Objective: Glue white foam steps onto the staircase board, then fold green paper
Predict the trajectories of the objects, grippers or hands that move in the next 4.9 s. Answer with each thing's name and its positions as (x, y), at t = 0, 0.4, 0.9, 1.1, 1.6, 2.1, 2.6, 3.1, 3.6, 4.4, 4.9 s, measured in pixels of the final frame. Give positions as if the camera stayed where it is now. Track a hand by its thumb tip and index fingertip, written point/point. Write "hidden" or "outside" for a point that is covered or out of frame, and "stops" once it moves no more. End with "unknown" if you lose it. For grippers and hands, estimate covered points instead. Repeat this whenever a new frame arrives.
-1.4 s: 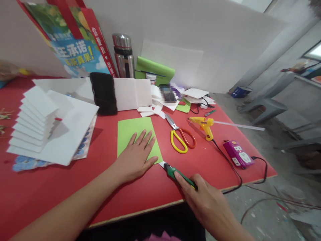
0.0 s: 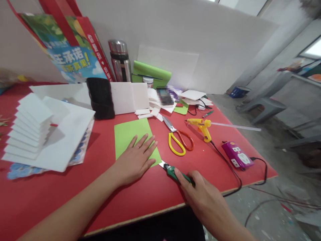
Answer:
green utility knife: (178, 175) (176, 175) (172, 170) (170, 169) (167, 170) (163, 163) (158, 154) (154, 141) (178, 135) (182, 133) (180, 127)
green paper sheet: (135, 145) (134, 147) (133, 149) (131, 153) (129, 159) (128, 159) (127, 161) (127, 162) (130, 157) (130, 153) (128, 153)
left hand: (155, 160)/(159, 145) (154, 162)/(157, 145) (152, 166)/(154, 147) (149, 173)/(153, 152) (144, 145)/(142, 131) (144, 148)/(144, 133) (144, 150)/(144, 133) (144, 150)/(145, 134) (143, 142)/(140, 129) (150, 164)/(147, 138) (143, 150)/(144, 140)
right hand: (191, 186)/(177, 171) (190, 186)/(177, 171) (183, 178)/(171, 166) (181, 177)/(169, 165) (176, 177)/(166, 165) (173, 173)/(161, 160) (168, 162)/(158, 151) (164, 147)/(155, 137) (183, 145)/(181, 132) (186, 138)/(186, 131) (182, 130)/(181, 131)

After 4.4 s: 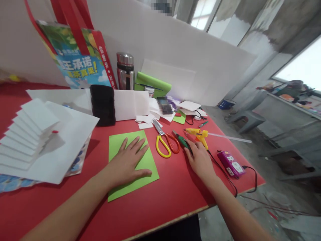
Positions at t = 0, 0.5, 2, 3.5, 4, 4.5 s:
green utility knife: (183, 142) (181, 136) (140, 123) stops
green paper sheet: (131, 161) (131, 161) (133, 160) (40, 183) (58, 189) (73, 185)
left hand: (152, 173)/(149, 146) (147, 158)/(147, 148) (146, 160)/(148, 156) (124, 134)/(125, 144) (130, 141)/(139, 142) (129, 140)/(133, 138)
right hand: (186, 147)/(186, 140) (183, 139)/(181, 140) (150, 128)/(148, 123) (151, 138)/(155, 140) (148, 134)/(150, 130) (140, 144)/(141, 143)

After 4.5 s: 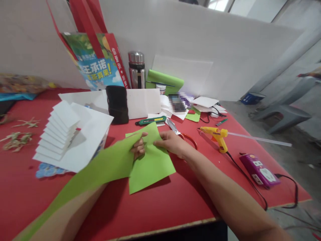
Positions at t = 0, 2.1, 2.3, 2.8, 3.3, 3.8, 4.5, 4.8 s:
green paper sheet: (93, 175) hidden (137, 147) (156, 139) (152, 149) (150, 154) stops
green paper sheet: (151, 159) (166, 105) stops
right hand: (151, 142)/(152, 141) (173, 125)/(171, 125) (168, 127)/(159, 143) (178, 128)/(176, 124) (187, 163)/(171, 161) (166, 169)/(161, 163) (164, 154)/(165, 157) (165, 155)/(165, 159)

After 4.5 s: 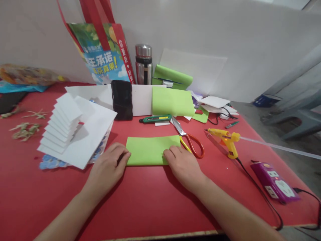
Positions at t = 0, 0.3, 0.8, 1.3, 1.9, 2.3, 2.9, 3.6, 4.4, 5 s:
left hand: (130, 152)/(129, 157) (129, 153)/(128, 157) (128, 151)/(127, 155) (129, 150)/(127, 152) (158, 191)/(160, 162) (155, 191)/(158, 160) (155, 188)/(157, 161) (155, 187)/(158, 163) (154, 185)/(158, 161) (154, 185)/(156, 160)
right hand: (167, 154)/(168, 157) (168, 155)/(168, 159) (170, 155)/(167, 156) (170, 156)/(167, 156) (169, 156)/(167, 157) (170, 155)/(168, 158) (169, 153)/(167, 158) (168, 153)/(167, 157) (178, 162)/(172, 147) (157, 198)/(156, 166)

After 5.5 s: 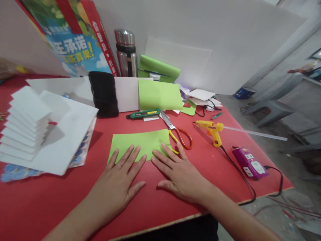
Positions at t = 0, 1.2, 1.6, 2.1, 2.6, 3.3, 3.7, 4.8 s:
green paper sheet: (139, 146) (128, 151) (128, 151) (127, 151) (127, 151) (128, 151) (128, 151) (126, 151)
left hand: (145, 181)/(147, 158) (138, 186)/(144, 160) (137, 184)/(143, 159) (142, 183)/(145, 158) (153, 177)/(154, 155) (153, 179)/(152, 156) (149, 180)/(147, 157) (136, 200)/(126, 162)
right hand: (156, 187)/(150, 160) (162, 150)/(155, 142) (163, 151)/(157, 144) (167, 153)/(161, 154) (165, 150)/(159, 151) (151, 186)/(148, 159) (146, 188)/(148, 159) (134, 188)/(139, 157)

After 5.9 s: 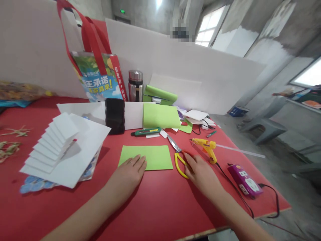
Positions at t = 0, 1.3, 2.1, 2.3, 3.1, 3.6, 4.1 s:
green paper sheet: (146, 157) (152, 151) stops
left hand: (136, 171)/(147, 164) (142, 161)/(142, 165) (145, 159)/(142, 164) (145, 160)/(141, 164) (137, 159)/(134, 164) (133, 159)/(129, 164) (132, 160)/(127, 165)
right hand: (188, 165)/(184, 155) (157, 160)/(157, 164) (151, 162)/(151, 163) (150, 161)/(151, 163) (147, 160)/(148, 163) (146, 161)/(148, 163) (142, 161)/(146, 163)

